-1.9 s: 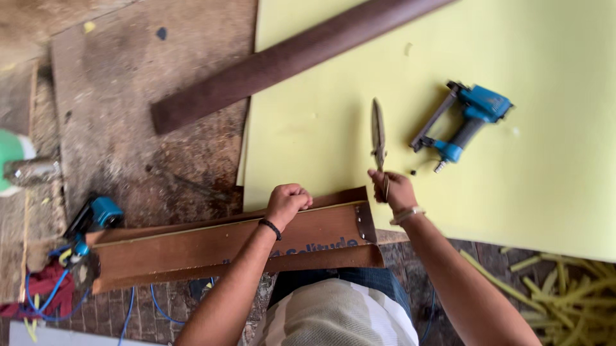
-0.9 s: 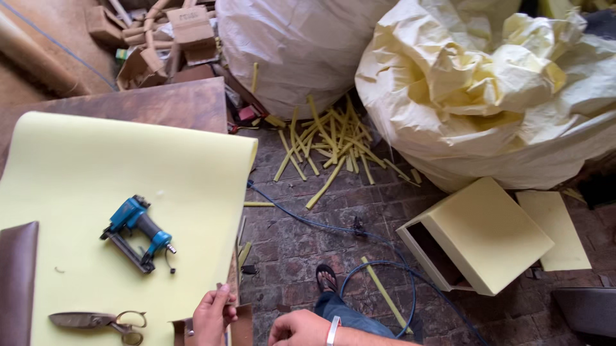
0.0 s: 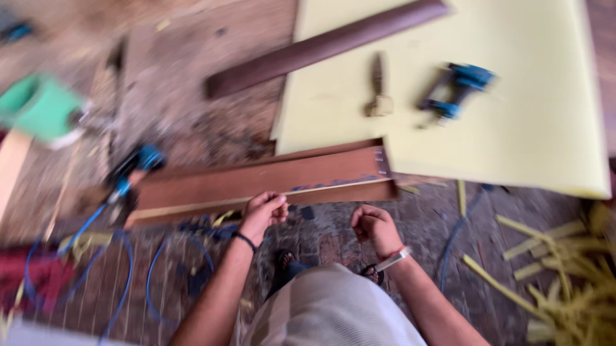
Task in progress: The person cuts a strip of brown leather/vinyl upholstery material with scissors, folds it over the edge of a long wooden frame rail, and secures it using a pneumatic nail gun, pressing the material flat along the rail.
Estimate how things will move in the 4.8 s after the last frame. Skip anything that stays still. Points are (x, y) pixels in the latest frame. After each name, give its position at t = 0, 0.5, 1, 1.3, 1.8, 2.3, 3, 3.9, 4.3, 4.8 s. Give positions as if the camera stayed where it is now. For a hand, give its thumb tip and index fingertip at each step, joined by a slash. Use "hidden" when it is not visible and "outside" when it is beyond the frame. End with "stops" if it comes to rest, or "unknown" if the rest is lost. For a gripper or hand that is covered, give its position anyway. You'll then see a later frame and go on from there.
wooden rail with loose brown leather cover: (262, 183) (262, 183) (272, 184) (283, 170) (268, 108) (253, 125) (253, 136) (264, 136) (241, 143) (243, 152)
blue pneumatic staple gun with air hose: (135, 170) (135, 170) (135, 170) (135, 170) (135, 170) (135, 170) (135, 170) (135, 170) (135, 170) (133, 214)
left hand: (281, 198)/(282, 200) (174, 226)/(166, 220) (160, 191)/(142, 186) (169, 212)/(166, 207) (190, 192)/(185, 185) (191, 195)/(199, 186) (198, 198)/(200, 192) (198, 196)/(203, 199) (188, 194)/(175, 203) (192, 206)/(177, 207)
right hand: (362, 224)/(355, 226) (259, 215)/(253, 212) (260, 207)/(255, 168) (264, 181)/(251, 151) (222, 157)/(214, 131) (183, 183)/(182, 179) (201, 187)/(197, 202) (201, 207)/(202, 210) (140, 186)/(150, 187) (146, 207)/(152, 209)

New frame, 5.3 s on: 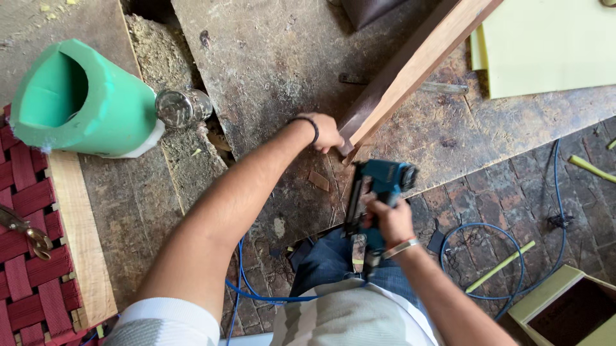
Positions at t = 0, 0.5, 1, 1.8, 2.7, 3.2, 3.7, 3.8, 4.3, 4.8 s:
wooden rail with loose brown leather cover: (416, 67) (424, 54) (419, 53) (456, 7) (366, 78) stops
blue pneumatic staple gun with air hose: (378, 200) (379, 154) (365, 157) (465, 110) (245, 86) (197, 90) (190, 109) (191, 108) (207, 109) (216, 111)
left hand: (341, 145)/(324, 152) (336, 142)/(326, 156) (334, 142)/(323, 141) (318, 135)/(313, 135) (196, 168)/(199, 167) (86, 94)/(92, 93) (114, 104)/(123, 107) (113, 104)/(122, 107) (115, 100)/(123, 104) (112, 96)/(115, 94)
right hand: (368, 201)/(371, 202) (376, 167)/(381, 168) (371, 174)/(379, 173) (455, 115)/(453, 115) (270, 83)/(254, 85) (238, 97)/(227, 100) (233, 120)/(225, 125) (234, 118)/(226, 123) (244, 119)/(238, 122) (248, 118)/(242, 121)

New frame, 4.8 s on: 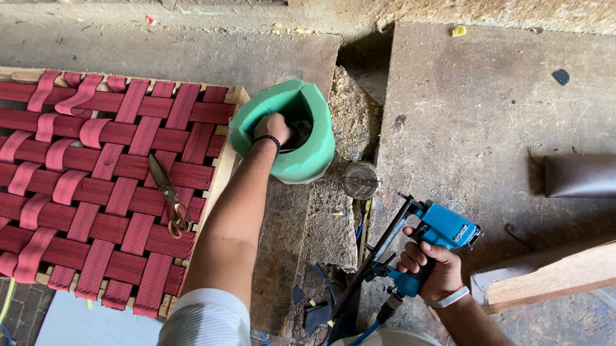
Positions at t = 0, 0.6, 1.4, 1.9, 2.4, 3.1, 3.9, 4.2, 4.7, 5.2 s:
wooden rail with loose brown leather cover: (549, 274) (549, 274) (549, 274) (549, 274) (549, 274) (549, 274) outside outside (615, 268) (561, 260)
blue pneumatic staple gun with air hose: (425, 244) (430, 250) (435, 249) (460, 262) (529, 313) outside (521, 322) (515, 321) (589, 333) outside
strip of metal staples: hidden hidden (295, 102) (408, 239) hidden hidden hidden hidden hidden hidden
left hand: (284, 125)/(285, 123) (293, 116)/(293, 120) (286, 104)/(285, 106) (399, 227)/(397, 225) (431, 300)/(430, 290) (498, 303)/(503, 331) (470, 276)/(472, 266) (468, 272)/(472, 263) (438, 264)/(438, 259) (386, 266)/(394, 271)
right hand: (425, 243)/(406, 231) (431, 250)/(410, 237) (435, 250)/(413, 236) (465, 275)/(438, 255) (534, 321)/(504, 296) outside/(571, 345) (508, 340)/(518, 342) (503, 338)/(510, 340) (561, 338)/(574, 324) (553, 323)/(575, 302)

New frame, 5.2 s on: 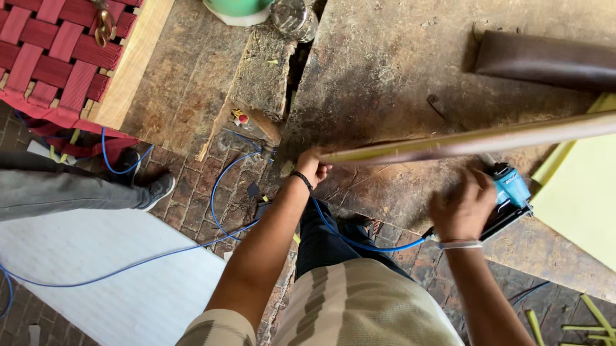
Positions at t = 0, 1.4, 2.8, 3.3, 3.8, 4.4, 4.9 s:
wooden rail with loose brown leather cover: (472, 142) (438, 130) (518, 159) (569, 162) (513, 207) (500, 205) (499, 208)
blue pneumatic staple gun with air hose: (505, 200) (505, 200) (505, 200) (501, 222) (435, 274) (389, 261) (380, 258)
left hand: (321, 145)/(327, 152) (336, 157)/(332, 157) (363, 196)/(360, 171) (386, 186)/(382, 151) (386, 227)/(380, 197) (378, 221)/(367, 189) (377, 218)/(366, 187)
right hand: (444, 193)/(464, 167) (330, 151)/(329, 147) (412, 181)/(412, 169) (478, 215)/(509, 225) (414, 283)/(420, 281) (379, 273)/(387, 272) (371, 273)/(384, 261)

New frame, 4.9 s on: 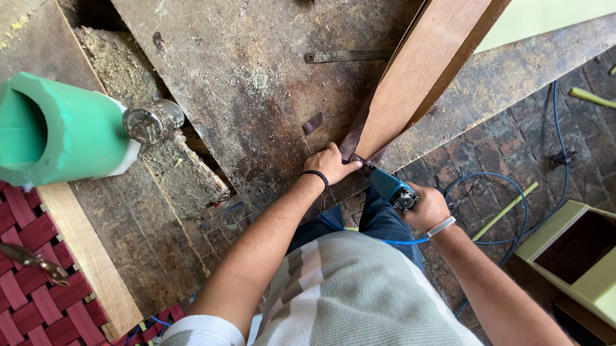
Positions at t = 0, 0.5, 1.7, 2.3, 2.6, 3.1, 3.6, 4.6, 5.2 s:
wooden rail with loose brown leather cover: (425, 62) (434, 35) (376, 80) (350, 137) (358, 146) (351, 183) (352, 178) (348, 174) (347, 168)
blue pneumatic staple gun with air hose: (393, 189) (466, 144) (567, 30) stops
left hand: (359, 164)/(329, 150) (352, 161)/(332, 149) (316, 189)/(278, 137) (336, 149)/(332, 130) (331, 168)/(325, 131) (397, 155)/(396, 118) (434, 95)/(440, 102) (442, 96)/(437, 79) (412, 85)/(409, 70)
right hand: (397, 207)/(398, 188) (449, 159)/(462, 151) (432, 29)/(421, 41) (375, 162)/(398, 155) (409, 149)/(453, 135) (435, 108)/(468, 88) (430, 112)/(449, 104) (429, 113)/(419, 118) (415, 82)/(402, 86)

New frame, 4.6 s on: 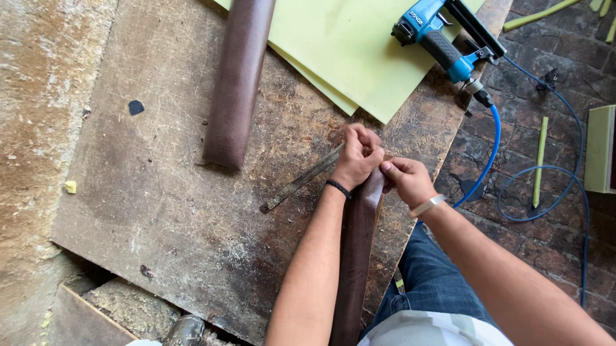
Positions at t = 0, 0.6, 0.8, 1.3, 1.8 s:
wooden rail with loose brown leather cover: (356, 264) (351, 258) (351, 246) (317, 321) (318, 336)
blue pneumatic staple gun with air hose: (446, 40) (446, 40) (446, 40) (425, 41) (383, 136)
left hand: (382, 147)/(368, 136) (352, 155)/(341, 142) (354, 159)/(343, 138) (343, 150)/(328, 132) (341, 149)/(330, 136)
right hand: (383, 165)/(379, 172) (353, 149)/(346, 157) (389, 97)/(392, 78) (411, 63)/(419, 45) (391, 152)/(396, 148)

